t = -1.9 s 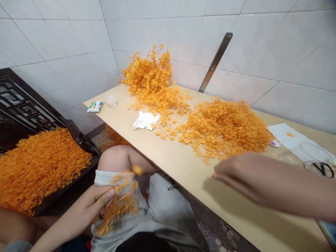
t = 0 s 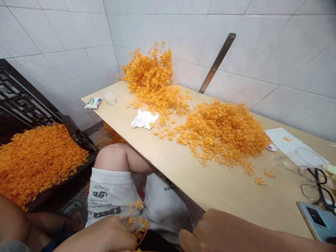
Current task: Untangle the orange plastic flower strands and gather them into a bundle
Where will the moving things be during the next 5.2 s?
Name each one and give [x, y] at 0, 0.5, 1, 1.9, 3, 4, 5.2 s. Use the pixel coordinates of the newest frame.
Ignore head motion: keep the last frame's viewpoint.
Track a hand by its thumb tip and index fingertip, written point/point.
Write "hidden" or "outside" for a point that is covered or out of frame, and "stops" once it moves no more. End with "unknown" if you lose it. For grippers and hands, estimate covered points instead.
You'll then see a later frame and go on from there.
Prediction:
long orange plastic flower strand: hidden [128, 209] hidden hidden [170, 120] stops
small orange plastic flower sprig: hidden [206, 152] [183, 150] [181, 161] [173, 158] [175, 151] [181, 156]

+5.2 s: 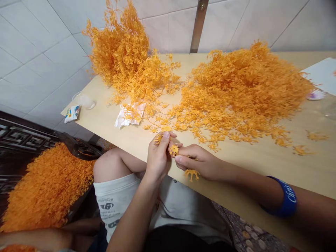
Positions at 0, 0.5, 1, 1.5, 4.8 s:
small orange plastic flower sprig: [177, 154] [176, 147] [179, 189] [171, 158] hidden
left hand: [168, 130]/[173, 136] [175, 135]/[185, 138] [176, 128]/[181, 136] [239, 71]/[227, 89] unknown
right hand: [172, 160]/[189, 170] [175, 148]/[188, 160] [170, 187]/[182, 196] [173, 155]/[169, 155] [168, 203]/[157, 212]

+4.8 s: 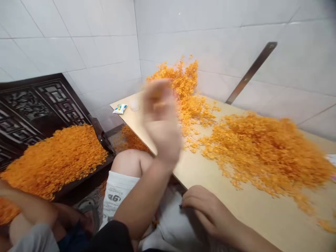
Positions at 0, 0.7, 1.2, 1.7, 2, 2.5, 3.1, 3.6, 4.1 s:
long orange plastic flower strand: hidden [176, 129] [199, 69] hidden [209, 195] [215, 190] [209, 188] [227, 190] [206, 189]
right hand: [193, 209]/[183, 212] [186, 129]/[185, 129] [210, 25]/[207, 44] unknown

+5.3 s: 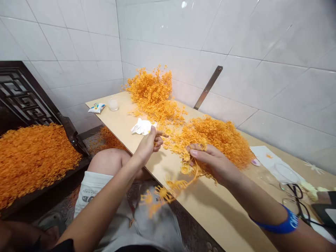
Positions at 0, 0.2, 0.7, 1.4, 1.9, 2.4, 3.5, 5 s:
long orange plastic flower strand: [177, 181] [171, 176] [169, 184] [189, 181] [193, 178] [196, 165] hidden [200, 152]
left hand: [153, 121]/[164, 137] [160, 128]/[174, 141] [179, 137]/[174, 146] [180, 127]/[176, 137] [193, 121]/[187, 132] [203, 120]/[199, 136] [203, 112]/[205, 118] [223, 125]/[226, 132]
right hand: [187, 152]/[192, 166] [179, 154]/[181, 162] [173, 156]/[176, 173] [193, 145]/[198, 167] [197, 141]/[201, 161] [206, 134]/[207, 151] unknown

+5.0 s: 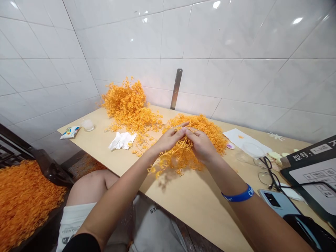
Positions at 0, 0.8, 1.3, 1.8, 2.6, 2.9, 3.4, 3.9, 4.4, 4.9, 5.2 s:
long orange plastic flower strand: [172, 155] [177, 153] [178, 154] [183, 149] [183, 148] [181, 150] [175, 156] [160, 171] [157, 181] [162, 174] [158, 177]
left hand: [185, 125]/[191, 130] [181, 128]/[190, 130] [178, 125]/[185, 129] [175, 126]/[181, 132] [171, 124]/[182, 134] [178, 129]/[178, 138] [169, 121]/[170, 133] [160, 143]/[158, 158] [155, 153]/[156, 164] [152, 149]/[155, 154] [148, 148]/[152, 151]
right hand: [183, 128]/[183, 137] [192, 122]/[188, 134] [177, 132]/[184, 144] [188, 125]/[189, 140] [197, 119]/[195, 133] [197, 118]/[194, 134] [168, 168]/[166, 147] [153, 167]/[162, 173] [147, 180]/[150, 174] [159, 164]/[158, 171] [153, 177]/[149, 174]

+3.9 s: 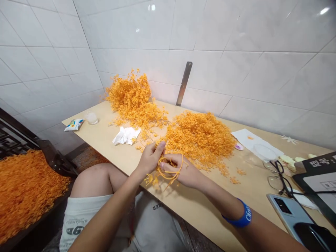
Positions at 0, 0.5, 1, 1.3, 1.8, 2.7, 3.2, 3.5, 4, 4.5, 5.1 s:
long orange plastic flower strand: [165, 169] [161, 179] [167, 172] [163, 175] [166, 174] [174, 171] [175, 167] [174, 169] [173, 164] [171, 168] [167, 172]
left hand: [167, 140]/[163, 155] [159, 150]/[161, 161] [156, 146]/[160, 151] [153, 144]/[156, 148] [158, 148]/[153, 139] [173, 169]/[172, 146] [164, 158]/[170, 150] [177, 191]/[172, 147] [163, 158]/[170, 147] [167, 161]/[173, 151] [167, 160]/[174, 163]
right hand: [159, 164]/[167, 171] [151, 177]/[154, 171] [164, 162]/[162, 168] [157, 175]/[152, 170] [159, 169]/[160, 175] [165, 159]/[161, 163] [166, 160]/[165, 161] [164, 159]/[165, 160] [166, 158]/[167, 164] [162, 161]/[165, 170] [159, 163]/[164, 177]

